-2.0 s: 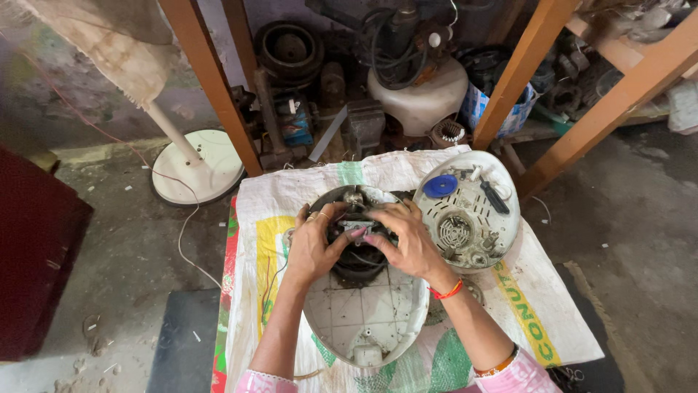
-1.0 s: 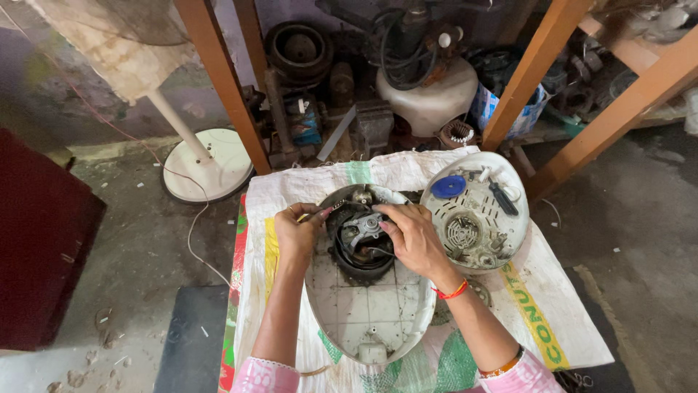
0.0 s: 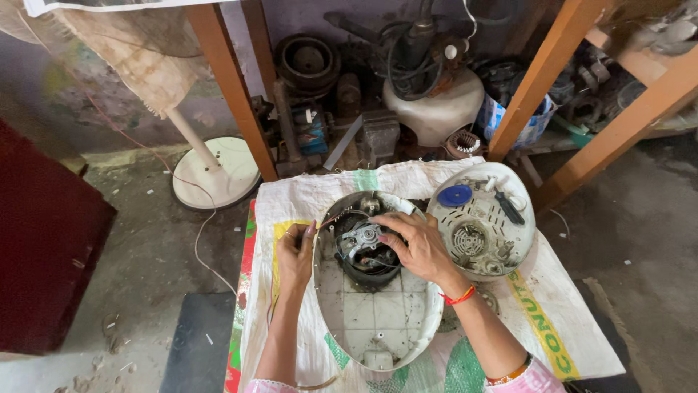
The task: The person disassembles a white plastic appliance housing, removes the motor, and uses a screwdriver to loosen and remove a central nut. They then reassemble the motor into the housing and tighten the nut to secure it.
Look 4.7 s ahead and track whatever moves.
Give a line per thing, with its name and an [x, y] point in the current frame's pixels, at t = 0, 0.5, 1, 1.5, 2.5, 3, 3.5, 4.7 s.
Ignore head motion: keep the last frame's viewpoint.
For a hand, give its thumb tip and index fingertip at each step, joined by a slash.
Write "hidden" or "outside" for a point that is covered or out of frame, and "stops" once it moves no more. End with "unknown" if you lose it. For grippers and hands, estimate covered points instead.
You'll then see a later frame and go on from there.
small rotary switch with wires: [311, 233] [300, 242] [292, 249] [312, 259] stops
left hand: [313, 226]/[315, 233] [303, 239]/[298, 243] [300, 246]/[298, 241] [344, 226]/[349, 208] [363, 238]/[359, 217] [366, 241]/[360, 220] [375, 251]/[363, 216] [386, 259]/[368, 230]
right hand: [380, 238]/[375, 219] [380, 238]/[374, 220] [378, 240]/[376, 215] [381, 240]/[383, 216] [398, 226]/[396, 203] [393, 227]/[403, 205] [399, 230]/[392, 216] [403, 233]/[390, 217]

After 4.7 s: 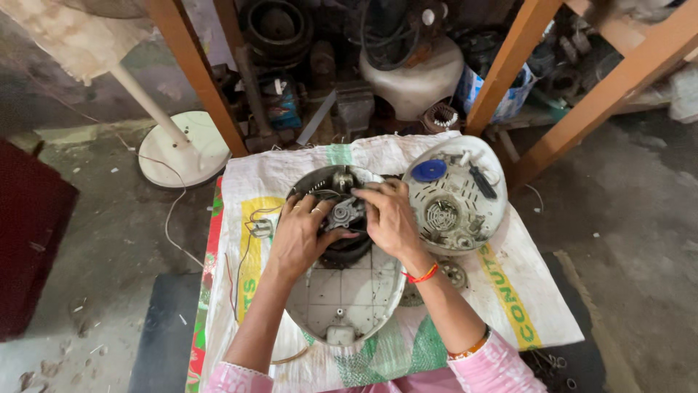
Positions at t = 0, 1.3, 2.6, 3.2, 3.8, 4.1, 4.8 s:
left hand: [353, 233]/[334, 204] [351, 246]/[328, 197] [338, 225]/[330, 192] [325, 230]/[326, 194] [328, 232]/[326, 193] [328, 231]/[327, 192] [322, 228]/[323, 197]
right hand: [372, 206]/[358, 190] [367, 220]/[349, 193] [355, 222]/[354, 191] [354, 224]/[357, 192] [353, 224]/[355, 191] [356, 223]/[354, 191] [344, 237]/[353, 192]

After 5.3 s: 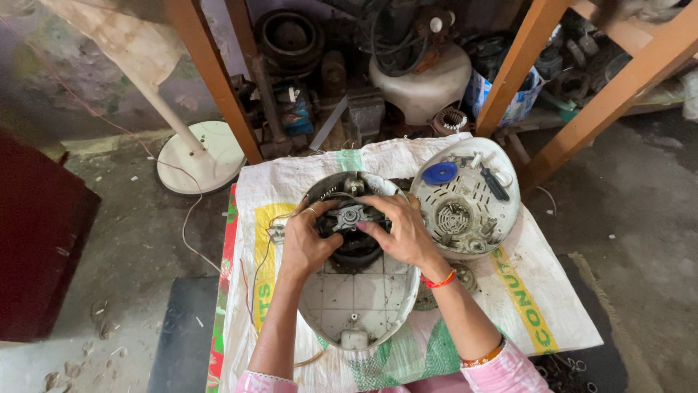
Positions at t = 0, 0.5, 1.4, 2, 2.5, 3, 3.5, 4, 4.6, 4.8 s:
left hand: [335, 236]/[336, 205] [335, 234]/[337, 204] [336, 232]/[340, 203] [345, 233]/[338, 203] [348, 234]/[340, 203] [348, 234]/[340, 204] [356, 236]/[346, 206] [351, 227]/[346, 198] stops
right hand: [357, 226]/[360, 200] [369, 215]/[374, 201] [370, 235]/[380, 230] [375, 223]/[385, 222] [375, 226]/[385, 212] [374, 227]/[383, 211] [371, 228]/[383, 207] [372, 227]/[375, 206] [374, 229]/[385, 217] [374, 230]/[384, 221]

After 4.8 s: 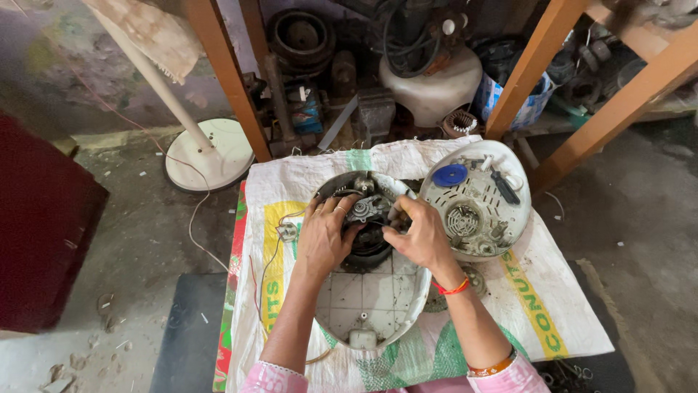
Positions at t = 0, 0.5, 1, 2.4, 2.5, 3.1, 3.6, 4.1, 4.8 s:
right hand: [386, 229]/[396, 220] [384, 226]/[397, 217] [382, 231]/[394, 222] [384, 233]/[395, 226] [381, 230]/[393, 226] [388, 230]/[386, 228] [389, 231]/[380, 226] [405, 228]/[400, 195] [389, 226]/[394, 206]

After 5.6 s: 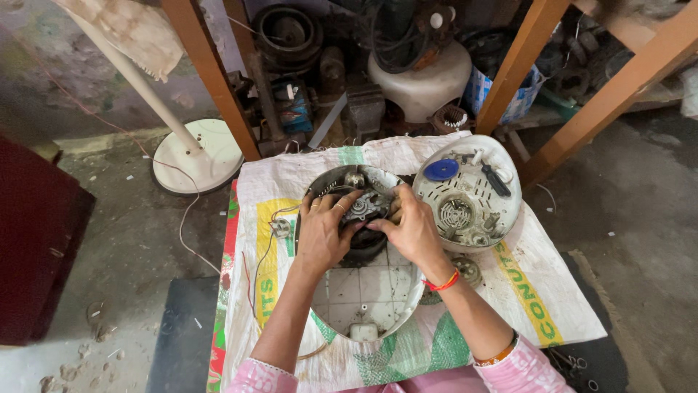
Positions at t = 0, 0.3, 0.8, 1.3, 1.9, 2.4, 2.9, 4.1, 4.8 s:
left hand: [360, 223]/[359, 190] [359, 227]/[360, 193] [361, 229]/[363, 191] [363, 230]/[362, 189] [366, 226]/[360, 184] [365, 215]/[352, 175] [353, 199]/[340, 176] [293, 223]/[288, 204] [267, 231]/[266, 227]
right hand: [369, 224]/[390, 201] [372, 228]/[389, 205] [373, 226]/[387, 212] [374, 230]/[386, 205] [376, 224]/[383, 196] [385, 212]/[392, 180] [393, 199]/[402, 183] [464, 212]/[461, 210] [442, 222]/[450, 214]

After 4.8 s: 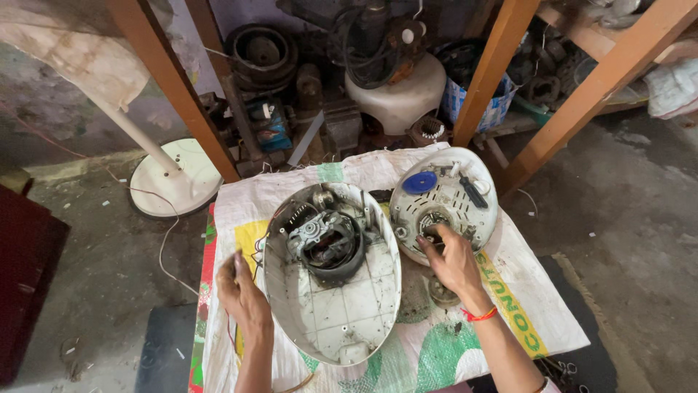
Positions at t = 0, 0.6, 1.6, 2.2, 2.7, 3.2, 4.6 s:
white oval plastic appliance housing: [333, 273] [339, 271] [348, 269] [351, 274] [346, 278] [327, 271] [367, 270]
dark electric motor with metal bracket: [314, 231] [314, 231] [319, 235] [316, 244] [314, 244] [329, 235] [313, 243]
left hand: [241, 258]/[242, 253] [287, 301]/[270, 246] [266, 264]/[298, 258] [265, 254]/[306, 248] [264, 259]/[297, 249] [262, 247]/[297, 238] [343, 251]/[317, 221]
right hand: [420, 238]/[428, 230] [395, 236]/[400, 219] [334, 240]/[339, 208] [335, 252]/[334, 219] [331, 254]/[332, 221] [338, 233]/[349, 212] [386, 267]/[366, 263]

